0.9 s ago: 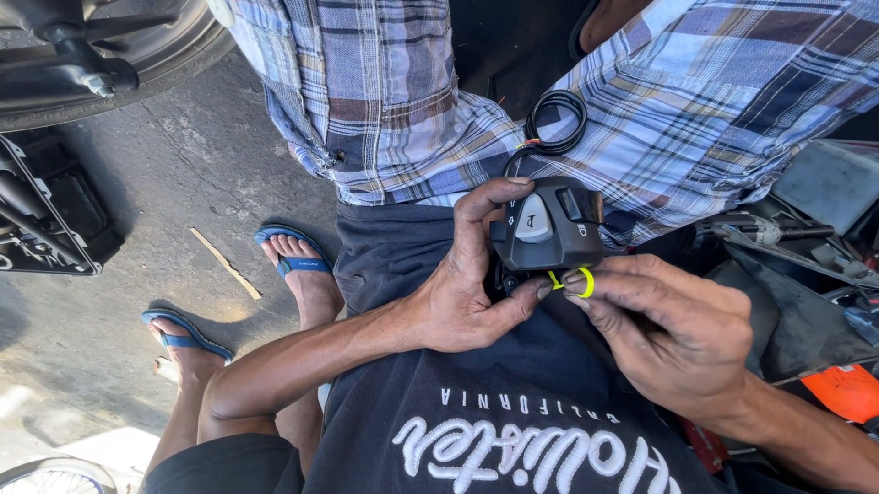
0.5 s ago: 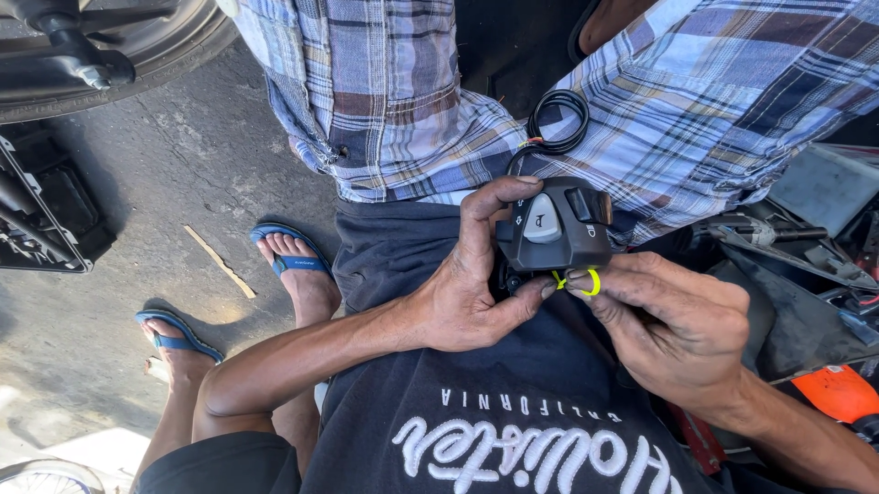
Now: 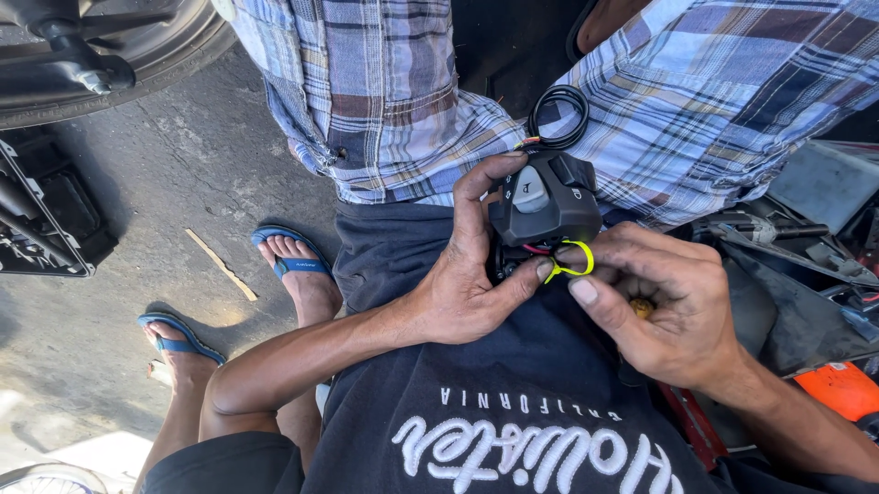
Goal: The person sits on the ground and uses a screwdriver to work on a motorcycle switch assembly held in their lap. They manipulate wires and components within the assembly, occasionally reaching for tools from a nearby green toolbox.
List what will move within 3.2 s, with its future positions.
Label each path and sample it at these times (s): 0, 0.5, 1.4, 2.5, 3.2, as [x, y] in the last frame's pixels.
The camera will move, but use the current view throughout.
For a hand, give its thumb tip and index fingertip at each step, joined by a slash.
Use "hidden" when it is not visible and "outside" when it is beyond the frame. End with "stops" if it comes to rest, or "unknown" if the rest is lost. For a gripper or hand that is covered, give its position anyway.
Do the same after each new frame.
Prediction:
black motorcycle switch assembly with cable: [544, 206] [531, 184] [525, 175] [515, 172] [525, 169]
neon yellow zip tie: [567, 262] [559, 246] stops
screwdriver with amber handle: [640, 307] [629, 326] [612, 354] [660, 325] hidden
left hand: [550, 262]/[516, 164] [538, 237]/[498, 142] [538, 220]/[488, 141] [527, 214]/[482, 133] [536, 218]/[503, 128]
right hand: [574, 283]/[567, 259] [544, 299]/[555, 290] [563, 292]/[580, 317] [607, 299]/[607, 274] [606, 228]/[572, 199]

